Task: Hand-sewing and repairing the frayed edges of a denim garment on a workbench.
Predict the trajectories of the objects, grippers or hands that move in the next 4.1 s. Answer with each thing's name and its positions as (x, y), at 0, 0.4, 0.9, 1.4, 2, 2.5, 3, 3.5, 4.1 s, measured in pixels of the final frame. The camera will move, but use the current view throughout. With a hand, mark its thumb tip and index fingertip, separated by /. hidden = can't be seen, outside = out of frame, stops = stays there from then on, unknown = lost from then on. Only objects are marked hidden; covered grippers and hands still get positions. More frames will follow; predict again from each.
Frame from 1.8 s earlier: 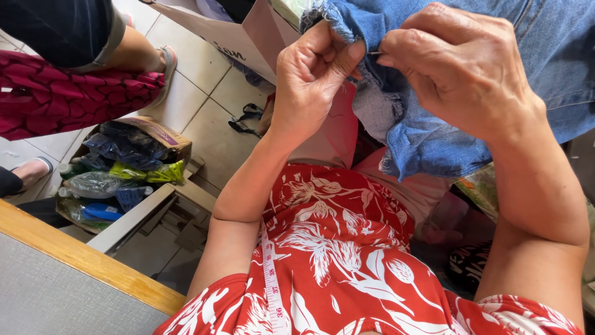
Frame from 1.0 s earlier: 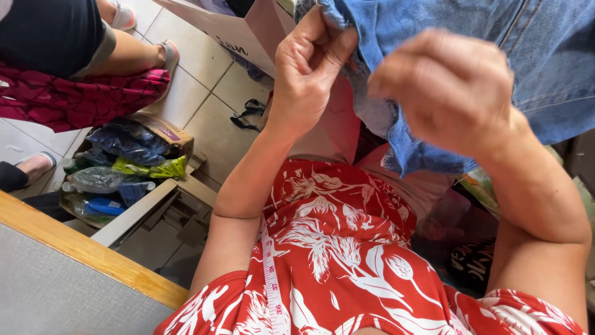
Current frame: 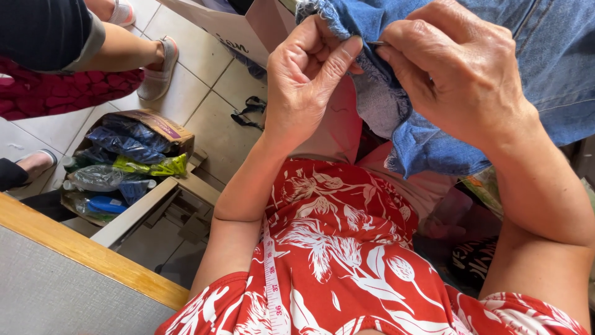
blue denim shorts: (530, 51) (532, 57) (552, 63) (550, 62) (571, 91) (565, 108) (523, 110) (353, 12) (520, 78)
small metal thread snips: (383, 44) (382, 50) (435, 55) (439, 24) (457, 49) (463, 85) (415, 90) (427, 87) (441, 83)
left hand: (357, 44)/(354, 47) (363, 47)/(364, 43) (357, 51)/(359, 49) (374, 48)/(376, 36) (385, 61)/(386, 49) (393, 77)/(388, 79) (396, 78)/(395, 84) (411, 57)/(404, 52) (420, 67)/(417, 73)
right hand: (384, 38)/(385, 44) (387, 39)/(385, 45) (387, 50)/(407, 45) (394, 25)/(405, 49) (402, 64)/(436, 76) (429, 82)/(457, 68) (405, 88)/(405, 86) (435, 50)/(424, 76) (431, 80)/(431, 81)

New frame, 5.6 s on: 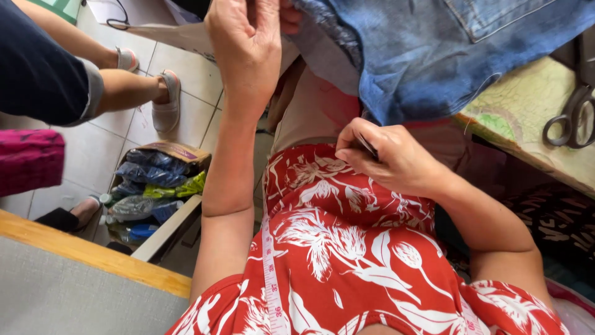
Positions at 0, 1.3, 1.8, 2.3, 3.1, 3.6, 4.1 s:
blue denim shorts: (442, 42) (436, 20) outside outside outside outside outside
small metal thread snips: (367, 147) (380, 24) (334, 21) (324, 27) (364, 9) outside outside
left hand: outside/(278, 20) (314, 30)/(278, 10) (300, 28)/(283, 9) (302, 26)/(285, 7) (308, 17)/outside outside outside
right hand: (342, 150)/(346, 147) (360, 37)/(366, 14) (337, 13)/(344, 18) (345, 3)/(333, 19) (328, 5)/outside outside outside

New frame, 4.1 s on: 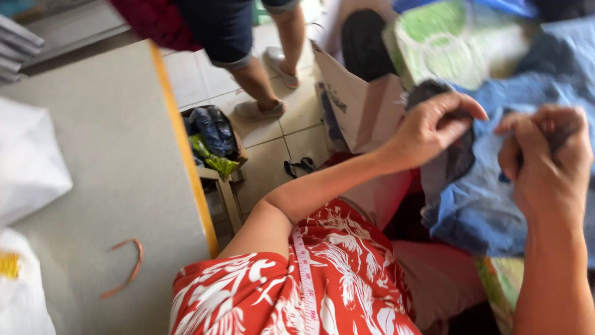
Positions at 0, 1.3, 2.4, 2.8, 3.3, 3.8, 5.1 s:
blue denim shorts: (549, 98) (517, 158) (558, 187) (560, 185) (544, 180) (545, 193) (536, 186)
small metal thread snips: (556, 135) (394, 243) (506, 166) (492, 152) (474, 156) (491, 168) (476, 170)
left hand: (470, 124)/(484, 119) (455, 114)/(455, 113) (457, 128)/(459, 132) (462, 125)/(459, 128) (462, 131)/(442, 138) (474, 135)/(458, 139) (483, 142)/(476, 148)
right hand: (520, 123)/(542, 127) (392, 239)/(394, 241) (475, 149)/(480, 153) (473, 149)/(480, 149) (462, 150)/(469, 150) (473, 158)/(476, 158) (469, 160)/(469, 168)

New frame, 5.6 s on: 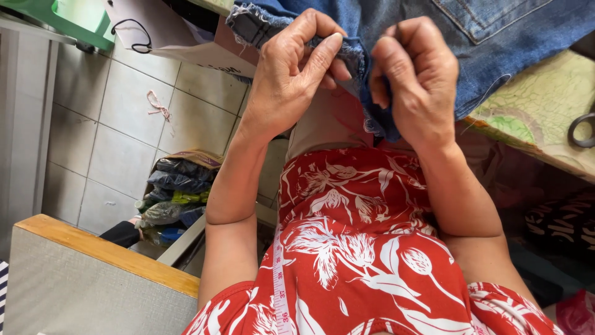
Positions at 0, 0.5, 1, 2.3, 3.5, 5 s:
blue denim shorts: (446, 23) outside outside outside (416, 6) (417, 21)
small metal thread snips: (398, 35) (354, 58) (428, 31) hidden (345, 59) (358, 67)
left hand: (339, 38)/(341, 47) (339, 39)/(337, 50) (354, 39)/(351, 51) (374, 38)/(370, 51) (307, 64)/(299, 60) (309, 60)/(304, 60)
right hand: (380, 40)/(386, 52) (358, 51)/(355, 36) (393, 22)/(394, 36) (384, 52)/(394, 63) (342, 62)/(345, 54) (327, 62)/(341, 59)

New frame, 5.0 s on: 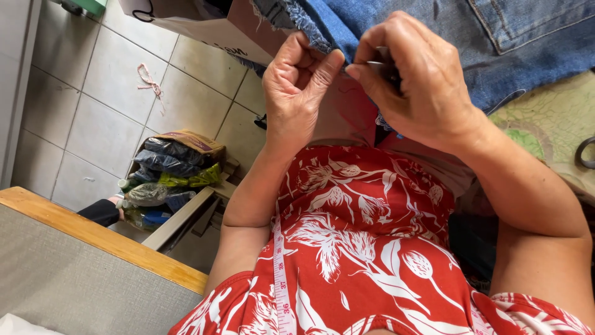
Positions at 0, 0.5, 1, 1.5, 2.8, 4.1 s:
blue denim shorts: (460, 28) (476, 32) (458, 52) (457, 49) outside (473, 30)
small metal thread snips: (388, 68) (413, 49) (380, 171) (412, 101) (389, 90) (446, 97)
left hand: (339, 55)/(333, 54) (344, 50)/(339, 30) (336, 43)/(328, 22) (345, 79)/(293, 35) (381, 65)/(382, 68) (386, 62)/(392, 66)
right hand: (356, 60)/(372, 58) (373, 53)/(389, 55) (348, 179)/(353, 169) (378, 82)/(387, 80) (385, 96)/(385, 90) (418, 76)/(415, 80)

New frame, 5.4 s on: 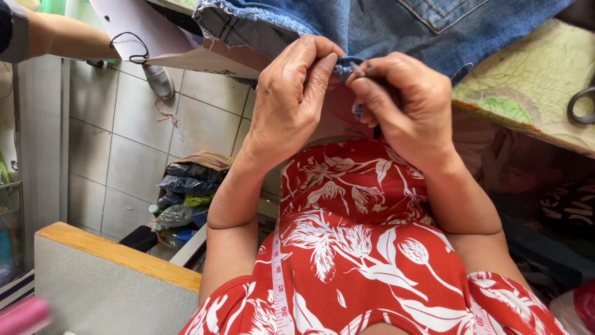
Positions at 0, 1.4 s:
small metal thread snips: (374, 78) (367, 60)
right hand: (360, 77)/(360, 78) (355, 58)/(363, 58)

